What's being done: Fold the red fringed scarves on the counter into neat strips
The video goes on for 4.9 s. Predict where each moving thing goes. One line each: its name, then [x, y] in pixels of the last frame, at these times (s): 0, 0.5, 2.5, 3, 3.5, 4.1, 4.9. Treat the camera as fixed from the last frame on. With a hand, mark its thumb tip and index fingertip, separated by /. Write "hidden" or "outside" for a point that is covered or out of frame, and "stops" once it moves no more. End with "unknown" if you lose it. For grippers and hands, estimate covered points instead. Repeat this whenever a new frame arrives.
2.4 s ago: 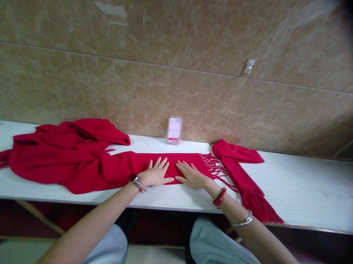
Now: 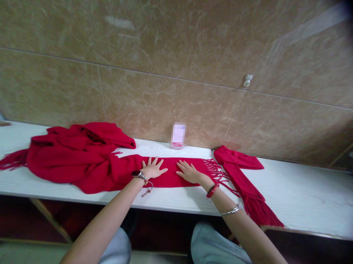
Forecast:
long red fringed scarf: [119, 172] [117, 168] [119, 170] [120, 169] [121, 169] [121, 169] [130, 168]
left hand: [169, 169]/[163, 160] [162, 170]/[157, 161] unknown
right hand: [177, 171]/[176, 162] [203, 165]/[204, 160] [215, 166]/[214, 169] [214, 169]/[213, 172] [213, 171]/[211, 175] [207, 169]/[204, 165] [213, 178]/[208, 180]

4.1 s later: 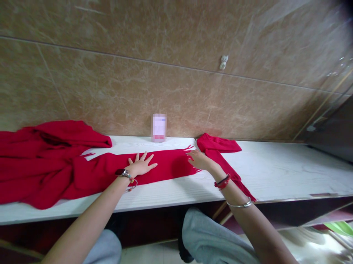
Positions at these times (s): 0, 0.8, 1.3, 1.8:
long red fringed scarf: [90, 175] [101, 172] [101, 171] [108, 173]
left hand: [157, 164]/[153, 155] [179, 150]/[179, 149] [180, 149]/[181, 149] [190, 133]/[192, 134]
right hand: [188, 160]/[186, 155] [194, 167]/[189, 170] [188, 168]/[188, 170] [202, 152]/[202, 153]

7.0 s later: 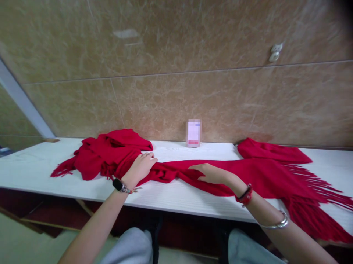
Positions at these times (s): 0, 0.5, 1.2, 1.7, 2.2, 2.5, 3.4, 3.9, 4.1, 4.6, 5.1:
long red fringed scarf: [174, 171] [185, 171] [182, 168] [181, 168] [183, 170] [183, 175] [180, 174] [181, 177] [180, 177] [177, 178] [180, 178]
left hand: [151, 165]/[158, 164] [169, 172]/[183, 170] [191, 181]/[202, 181] [195, 182]/[204, 181] [164, 170]/[169, 168] [164, 176]/[172, 175] unknown
right hand: [199, 179]/[186, 170] [200, 171]/[192, 164] [201, 172]/[196, 170] [200, 171]/[196, 169] [200, 172]/[197, 170] [200, 173]/[198, 170] [200, 173]/[197, 170] [199, 171]/[195, 170] [194, 175]/[191, 169] [193, 187]/[185, 187] [196, 195]/[186, 194]

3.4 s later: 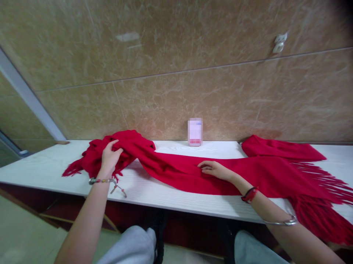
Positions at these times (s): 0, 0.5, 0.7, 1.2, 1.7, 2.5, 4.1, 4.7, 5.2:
long red fringed scarf: [182, 173] [183, 176] [182, 176] [178, 176] [181, 177] [178, 177] [169, 179] stops
right hand: [201, 172]/[199, 169] [200, 170]/[197, 169] [196, 174]/[193, 168] [193, 185]/[186, 185] [197, 193]/[186, 192] [192, 188]/[188, 190] [185, 186]/[180, 176] [186, 186]/[180, 177] [182, 185]/[177, 178]

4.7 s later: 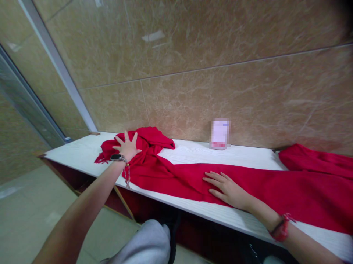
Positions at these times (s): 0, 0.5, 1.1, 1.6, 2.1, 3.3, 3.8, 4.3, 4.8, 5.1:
long red fringed scarf: [192, 181] [190, 181] [184, 182] [180, 181] [189, 183] [201, 183] stops
left hand: [141, 149]/[136, 137] [148, 156]/[151, 147] [162, 171]/[172, 165] [163, 178]/[165, 178] [173, 195]/[175, 190] [193, 167]/[194, 166] [196, 166]/[200, 164] [201, 169]/[206, 173] [199, 157]/[202, 158] [199, 165]/[199, 164]
right hand: [209, 191]/[202, 180] [205, 189]/[199, 180] [190, 177]/[184, 176] [191, 201]/[181, 194] [202, 198]/[194, 193] [225, 197]/[212, 183] [222, 195]/[211, 181] stops

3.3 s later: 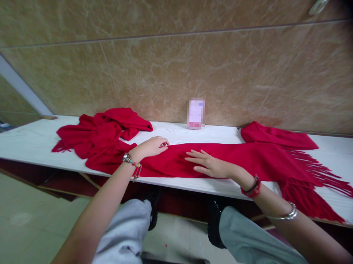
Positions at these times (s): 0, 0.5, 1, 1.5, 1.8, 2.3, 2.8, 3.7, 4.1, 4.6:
long red fringed scarf: [174, 161] [174, 161] [175, 162] [177, 158] [176, 161] [175, 159] [179, 160] [167, 151] [164, 152] [162, 153]
left hand: [166, 148]/[169, 147] [171, 147]/[175, 145] [174, 149]/[179, 152] [174, 138]/[177, 139] [174, 145]/[174, 145] [175, 146]/[177, 144] [180, 143]/[185, 136] [197, 164]/[197, 152] [195, 164]/[193, 150] [193, 164]/[190, 150]
right hand: [193, 170]/[183, 160] [191, 169]/[183, 159] [191, 169]/[183, 158] [191, 169]/[183, 158] [191, 168]/[183, 158] [190, 168]/[184, 158] [193, 162]/[187, 153] [205, 169]/[200, 154] [203, 160]/[201, 147] [249, 160]/[242, 156]

